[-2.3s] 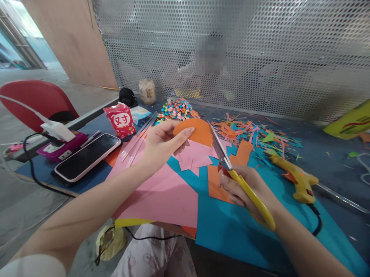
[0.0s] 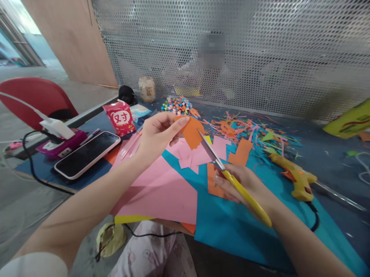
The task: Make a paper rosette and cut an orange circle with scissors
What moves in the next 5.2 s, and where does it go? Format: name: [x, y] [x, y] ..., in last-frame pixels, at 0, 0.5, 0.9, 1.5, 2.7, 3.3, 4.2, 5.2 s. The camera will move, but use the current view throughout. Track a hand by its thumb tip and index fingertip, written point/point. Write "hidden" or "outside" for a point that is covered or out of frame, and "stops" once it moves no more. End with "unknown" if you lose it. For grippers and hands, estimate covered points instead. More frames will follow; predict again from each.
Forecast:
orange paper cutout: [193, 132] [197, 131] [206, 132] [207, 132] [199, 132] [192, 131] [188, 134] [208, 135]
yellow-handled scissors: [225, 173] [230, 170] [235, 170] [235, 169] [233, 169] [229, 172] [225, 175] [234, 168]
left hand: [189, 117]/[180, 128] [194, 121]/[182, 130] [203, 133]/[186, 143] [201, 132]/[189, 142] [194, 125]/[187, 130] [189, 116]/[181, 119] [185, 116]/[181, 119] [201, 132]/[192, 136]
right hand: [206, 182]/[222, 185] [209, 174]/[223, 181] [214, 169]/[225, 179] [214, 167]/[224, 180] [210, 173]/[228, 182] [208, 176]/[228, 183] [208, 182]/[222, 186] [211, 169]/[224, 176]

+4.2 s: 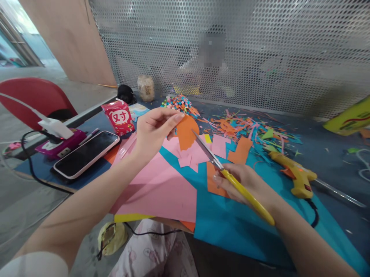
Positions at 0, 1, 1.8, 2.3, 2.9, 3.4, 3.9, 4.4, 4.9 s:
orange paper cutout: [187, 132] [207, 133] [203, 132] [202, 135] [201, 133] [195, 133] [189, 134] [184, 135] [182, 137]
yellow-handled scissors: [225, 173] [234, 166] [233, 166] [232, 167] [232, 166] [231, 168] [227, 169] [223, 173] [221, 175]
left hand: [184, 114]/[180, 117] [200, 130]/[191, 134] [194, 125]/[190, 129] [192, 128]/[190, 127] [192, 125]/[189, 126] [189, 118]/[184, 119] [188, 117]/[184, 118] [185, 115]/[183, 117] [185, 118]/[186, 118]
right hand: [207, 180]/[222, 184] [210, 167]/[223, 174] [211, 169]/[225, 176] [210, 171]/[222, 174] [210, 169]/[229, 176] [210, 171]/[227, 178] [208, 175]/[224, 180] [206, 180]/[226, 185] [205, 181]/[224, 186]

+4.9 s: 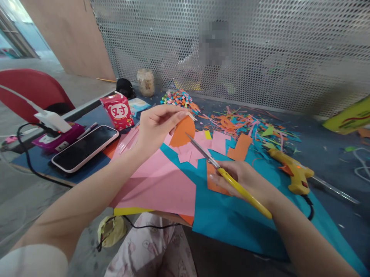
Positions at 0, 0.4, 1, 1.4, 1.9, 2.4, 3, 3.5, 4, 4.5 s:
orange paper cutout: [183, 132] [187, 129] [194, 128] [196, 128] [199, 130] [207, 129] [203, 128] [199, 130] [196, 129] [188, 129]
yellow-handled scissors: [221, 171] [223, 168] [229, 166] [231, 165] [231, 165] [233, 162] [233, 163] [231, 163] [231, 164] [226, 168]
left hand: [187, 112]/[188, 113] [187, 111]/[186, 112] [191, 114]/[184, 114] [193, 114]/[184, 116] [194, 117]/[185, 118] [200, 123]/[190, 126] [196, 118]/[189, 119] [193, 116]/[189, 116] [190, 112]/[188, 112] [187, 109]/[183, 111]
right hand: [205, 176]/[223, 182] [206, 173]/[223, 178] [209, 170]/[228, 175] [209, 168]/[226, 174] [209, 168]/[225, 174] [211, 165]/[226, 173] [211, 165]/[227, 174] [211, 166]/[226, 172] [210, 167]/[229, 174] [207, 172]/[224, 178]

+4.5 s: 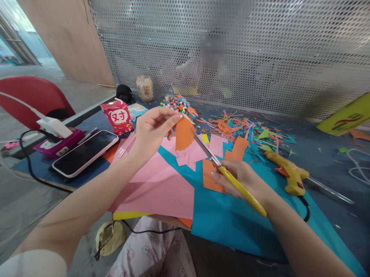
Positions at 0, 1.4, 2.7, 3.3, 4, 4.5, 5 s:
orange paper cutout: [184, 133] [192, 135] [207, 134] [196, 133] [194, 130] [191, 126] [192, 128]
yellow-handled scissors: [223, 170] [225, 167] [227, 164] [226, 164] stops
left hand: [184, 115]/[180, 117] [189, 122]/[184, 119] [199, 134]/[193, 133] [196, 133]/[184, 127] [195, 133]/[185, 125] [192, 127]/[182, 120] [192, 127]/[184, 120]
right hand: [204, 174]/[221, 180] [206, 172]/[222, 178] [207, 166]/[222, 174] stops

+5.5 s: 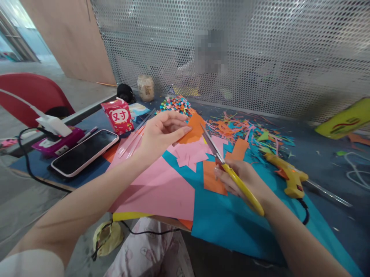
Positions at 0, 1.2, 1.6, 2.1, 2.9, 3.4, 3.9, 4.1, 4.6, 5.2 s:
orange paper cutout: [194, 129] [199, 139] [201, 141] [201, 139] [194, 132] [194, 131] [194, 132] [195, 132] [199, 136] [202, 141]
left hand: [192, 128]/[185, 120] [203, 140]/[189, 138] [207, 144]/[191, 146] [207, 142]/[191, 142] [192, 127]/[193, 127] [191, 127]/[192, 125] [190, 129]/[194, 127] [191, 128]/[194, 126] [200, 136]/[195, 136] [206, 143]/[197, 149]

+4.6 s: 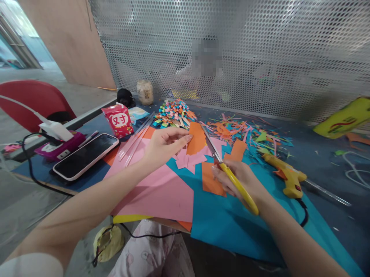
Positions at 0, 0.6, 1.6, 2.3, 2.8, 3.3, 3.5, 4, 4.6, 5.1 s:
left hand: [197, 139]/[192, 138] [203, 145]/[195, 151] [202, 144]/[194, 146] [191, 136]/[189, 136] [192, 137]/[190, 137] [196, 142]/[191, 142] [193, 138]/[190, 139] [188, 133]/[188, 133] [187, 131]/[188, 133] [205, 144]/[194, 148]

